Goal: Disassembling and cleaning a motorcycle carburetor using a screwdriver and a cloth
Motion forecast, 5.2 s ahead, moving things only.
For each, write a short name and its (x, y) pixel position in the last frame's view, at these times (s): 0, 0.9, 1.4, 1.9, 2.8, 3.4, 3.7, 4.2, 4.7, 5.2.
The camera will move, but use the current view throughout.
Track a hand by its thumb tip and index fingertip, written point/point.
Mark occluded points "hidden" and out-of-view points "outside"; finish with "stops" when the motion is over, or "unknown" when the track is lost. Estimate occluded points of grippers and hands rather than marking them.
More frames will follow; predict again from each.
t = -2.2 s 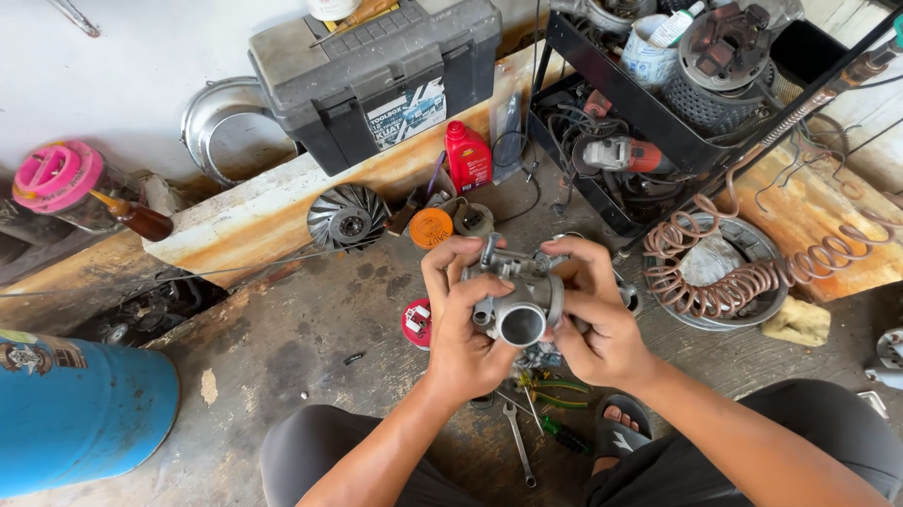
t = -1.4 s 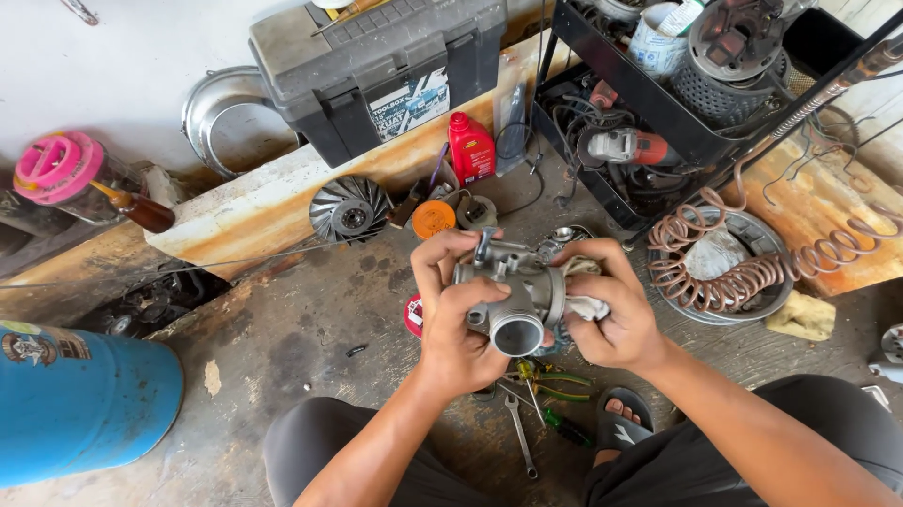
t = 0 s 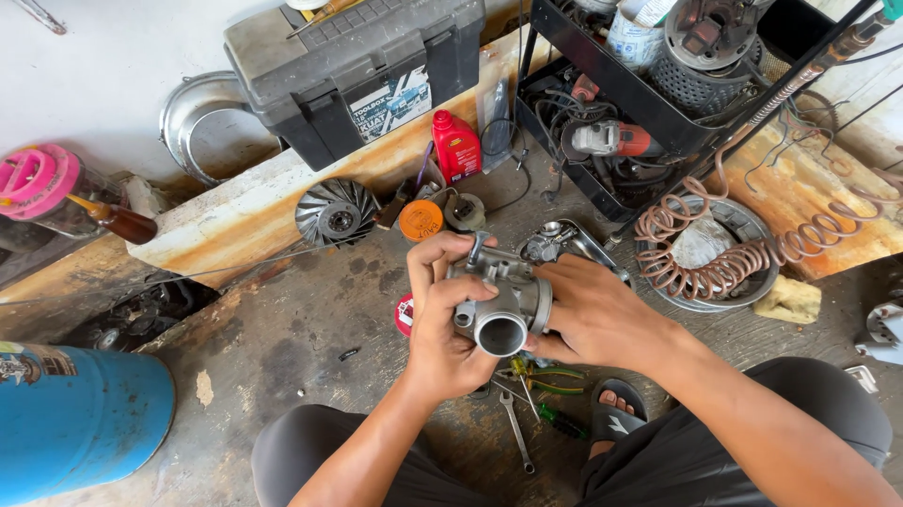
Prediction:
patterned gray and blue cloth: (542, 346) (565, 330) (555, 323) (523, 353) (559, 301) (565, 307) (568, 328) (558, 339) (546, 341) (550, 345)
left hand: (528, 319)/(491, 292) (536, 329)/(505, 306) (523, 309)/(488, 287) (524, 303)/(484, 278) (509, 300)/(473, 294) (533, 326)/(504, 299) (519, 326)/(505, 275) (527, 331)/(514, 280) (524, 321)/(514, 273) (522, 324)/(516, 273)
right hand: (519, 328)/(526, 306) (536, 346)/(526, 304) (530, 331)/(531, 299) (512, 305)/(526, 314) (535, 306)/(544, 283) (568, 316)/(540, 287) (562, 313)/(540, 301) (551, 322)/(537, 316) (558, 310)/(535, 316) (575, 294)/(539, 300)

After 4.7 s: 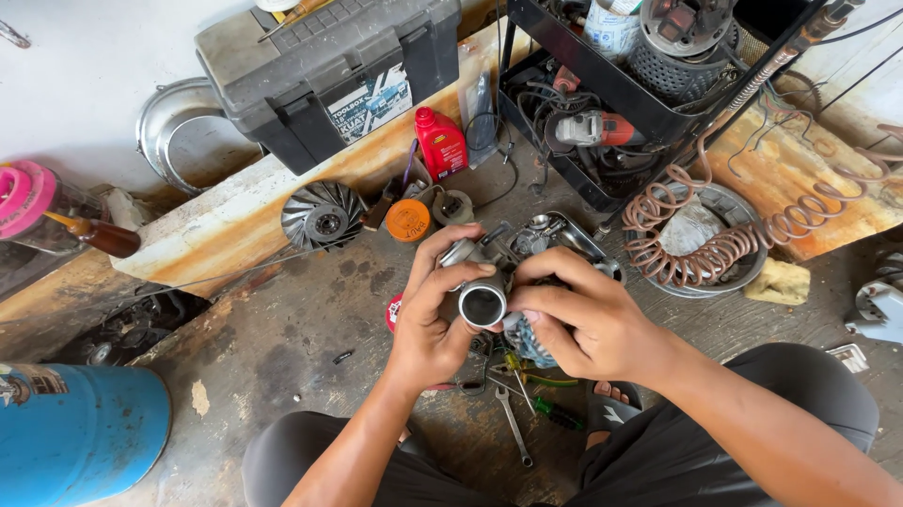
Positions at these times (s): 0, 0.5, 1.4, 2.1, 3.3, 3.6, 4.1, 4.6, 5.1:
silver carburetor body: (481, 284) (481, 284) (479, 276) (472, 293) (476, 295) (470, 291) (470, 287) (470, 296) (465, 297)
patterned gray and blue cloth: (526, 335) (532, 339) (523, 327) (511, 357) (502, 357) (508, 360) (498, 344) (513, 361) (501, 356)
left hand: (504, 317)/(491, 269) (502, 320)/(494, 269) (486, 305)/(493, 252) (417, 305)/(493, 260) (433, 297)/(499, 265) (416, 291)/(492, 260) (421, 283)/(488, 262) (406, 290)/(493, 277) (412, 289)/(490, 272)
right hand: (537, 304)/(515, 311) (554, 287)/(519, 295) (510, 324)/(505, 300) (511, 326)/(485, 326) (506, 321)/(476, 320) (503, 315)/(477, 319) (511, 307)/(478, 310) (522, 322)/(498, 322) (502, 318)/(474, 322)

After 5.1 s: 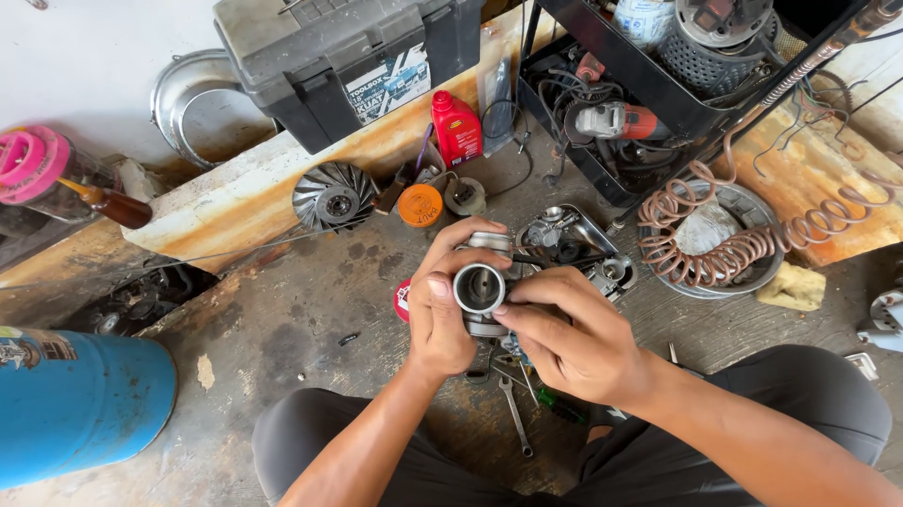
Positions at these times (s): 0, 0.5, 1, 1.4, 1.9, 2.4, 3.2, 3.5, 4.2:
patterned gray and blue cloth: (516, 348) (506, 347) (535, 337) (510, 362) (502, 354) (523, 357) (553, 337) (555, 328) (524, 339)
left hand: (428, 275)/(509, 261) (435, 264)/(502, 249) (427, 262)/(508, 260) (424, 271)/(508, 267) (430, 276)/(494, 256) (415, 274)/(499, 261) (419, 279)/(504, 274) (401, 254)/(483, 274) (413, 258)/(501, 259)
right hand: (519, 309)/(490, 312) (517, 309)/(484, 308) (553, 310)/(527, 310) (513, 322)/(484, 323) (512, 306)/(478, 308) (538, 316)/(503, 320) (581, 293)/(553, 298) (571, 284)/(559, 279) (528, 296)/(499, 297)

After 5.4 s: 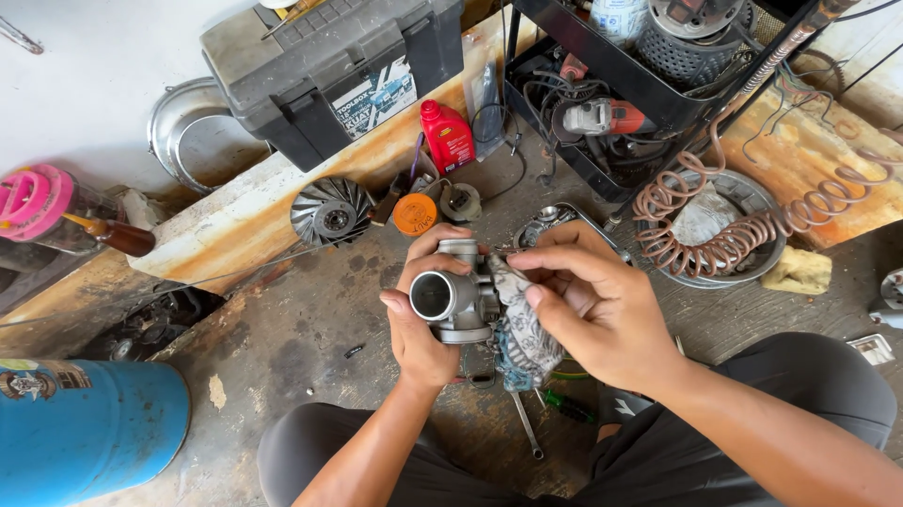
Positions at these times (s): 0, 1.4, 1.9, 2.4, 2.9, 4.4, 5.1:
silver carburetor body: (457, 293) (462, 311) (498, 323) (505, 318) (483, 310) (448, 280) (458, 280)
patterned gray and blue cloth: (525, 327) (567, 289) (555, 339) (546, 331) (599, 292) (575, 290) (519, 320)
left hand: (379, 293)/(469, 272) (493, 344)/(434, 265) (533, 364)/(493, 272) (545, 349)/(503, 275) (523, 341)/(463, 271) (428, 285)/(437, 241) (434, 278)/(449, 242)
right hand: (535, 297)/(517, 268) (588, 257)/(572, 242) (528, 303)/(517, 275) (535, 268)/(516, 273) (615, 228)/(588, 213) (583, 265)/(594, 243) (525, 294)/(509, 290)

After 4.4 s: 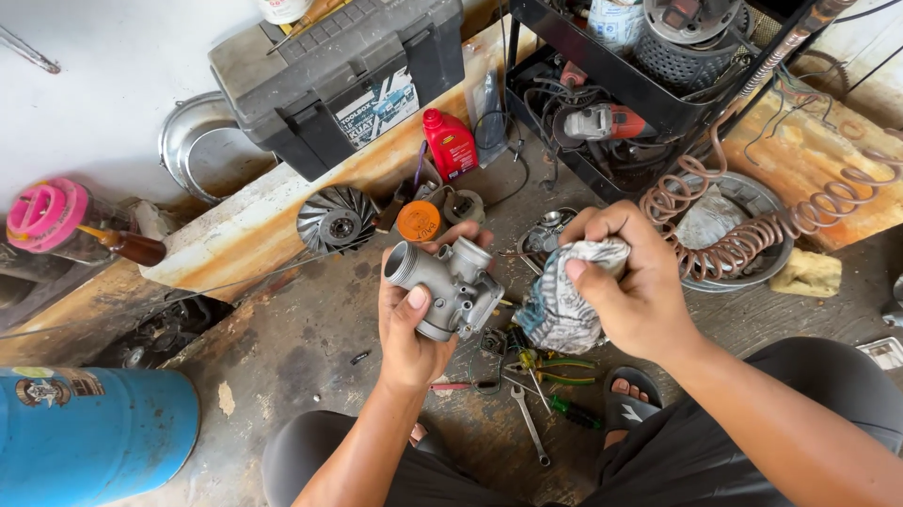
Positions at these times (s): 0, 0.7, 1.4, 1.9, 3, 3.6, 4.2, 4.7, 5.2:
silver carburetor body: (443, 286) (453, 286) (460, 290) (458, 289) (445, 347) (476, 312) (469, 314) (463, 307) (463, 300)
patterned gray and blue cloth: (569, 296) (514, 325) (534, 315) (545, 301) (532, 363) (542, 311) (537, 305) (531, 298) (525, 284)
left hand: (423, 292)/(433, 249) (429, 284)/(444, 249) (428, 256)/(467, 257) (426, 253)/(474, 253) (403, 289)/(479, 306) (406, 286)/(490, 283) (398, 263)/(482, 291) (378, 276)/(475, 287) (382, 287)/(472, 278)
right hand: (576, 270)/(587, 249) (519, 300)/(504, 296) (548, 264)/(538, 255) (569, 256)/(558, 243) (509, 384)/(522, 352) (517, 312)/(512, 308) (514, 311)/(509, 310) (545, 303)/(520, 297) (480, 347)/(470, 327)

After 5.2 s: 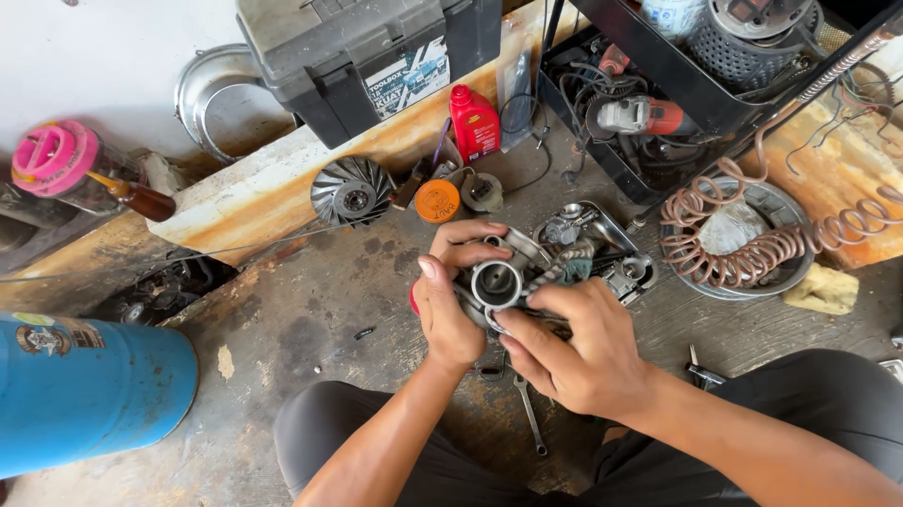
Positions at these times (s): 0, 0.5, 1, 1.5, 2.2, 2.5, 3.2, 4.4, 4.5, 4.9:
silver carburetor body: (502, 283) (498, 278) (501, 277) (510, 265) (518, 263) (517, 261) (520, 264) (510, 261) stops
patterned gray and blue cloth: (564, 272) (557, 261) (550, 249) (538, 322) (550, 338) (561, 322) (574, 316) (560, 320) (559, 318) (545, 319)
left hand: (422, 262)/(511, 261) (424, 260)/(512, 250) (430, 279)/(506, 253) (498, 325)/(515, 239) (556, 329)/(522, 252) (556, 323)/(520, 252) (567, 329)/(525, 256) (552, 278)/(524, 235) (548, 275)/(525, 234) (537, 272)/(514, 232)
right hand: (510, 332)/(503, 311) (510, 308)/(489, 312) (515, 307)/(501, 309) (520, 317)/(511, 290) (553, 288)/(543, 304) (552, 290)/(540, 299) (591, 271)/(578, 276) (554, 293)/(548, 288) (554, 286)/(546, 283) (551, 284)/(529, 282)

